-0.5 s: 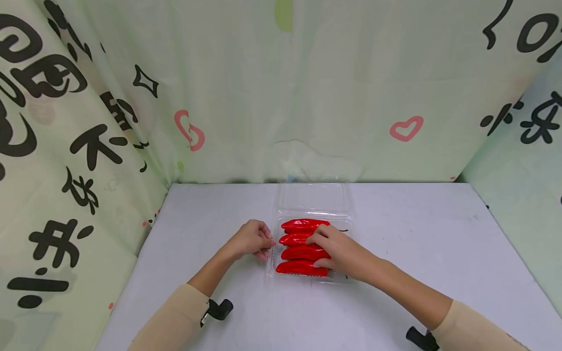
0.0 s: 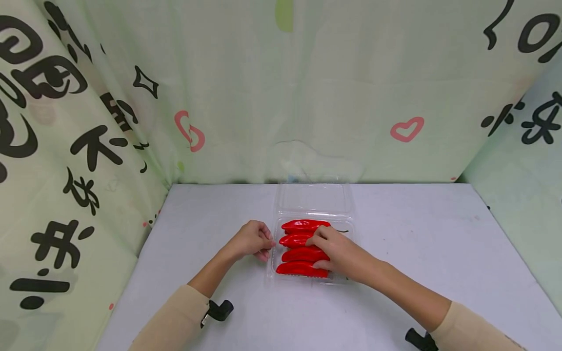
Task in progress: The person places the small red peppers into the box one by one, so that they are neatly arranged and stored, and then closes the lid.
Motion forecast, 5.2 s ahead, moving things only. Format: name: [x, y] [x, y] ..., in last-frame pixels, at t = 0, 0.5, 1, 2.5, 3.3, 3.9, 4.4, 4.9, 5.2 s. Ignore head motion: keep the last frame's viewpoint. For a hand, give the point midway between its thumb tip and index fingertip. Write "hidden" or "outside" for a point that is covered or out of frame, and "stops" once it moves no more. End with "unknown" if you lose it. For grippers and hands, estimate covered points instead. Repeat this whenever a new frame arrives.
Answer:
right hand: [317, 255] [318, 253] [322, 254] [321, 254] [321, 255] [324, 250] [332, 231] [341, 217] [347, 204]

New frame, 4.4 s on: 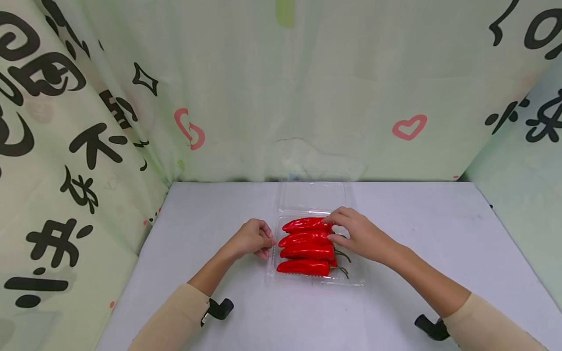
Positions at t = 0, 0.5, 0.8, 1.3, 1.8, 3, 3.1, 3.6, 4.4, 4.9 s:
clear plastic clamshell box: [315, 238] [315, 238] [315, 238] [315, 238] [315, 238] [316, 238] [315, 238] [317, 233] [319, 224] [318, 218]
left hand: [282, 240] [282, 240] [282, 240] [282, 240] [282, 240] [282, 240] [282, 239] [283, 238] [286, 230] [285, 223]
right hand: [333, 230] [342, 216] [348, 203] [355, 188] [357, 182] [356, 187] [355, 186] [359, 179] [365, 170] [366, 172]

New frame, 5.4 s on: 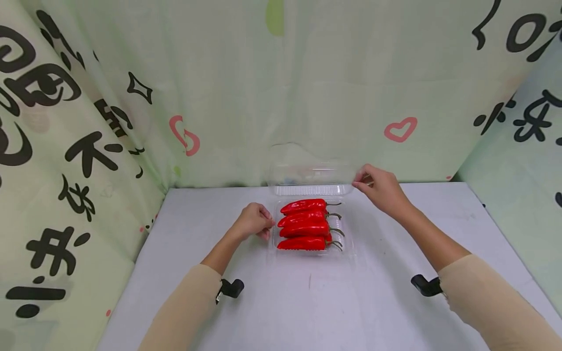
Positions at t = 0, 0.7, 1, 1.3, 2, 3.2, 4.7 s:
left hand: [281, 221] [280, 218] [280, 218] [281, 218] [279, 218] [281, 232] [281, 248]
right hand: [361, 184] [362, 198] [363, 204] [364, 208] [363, 215] [362, 230] [360, 233]

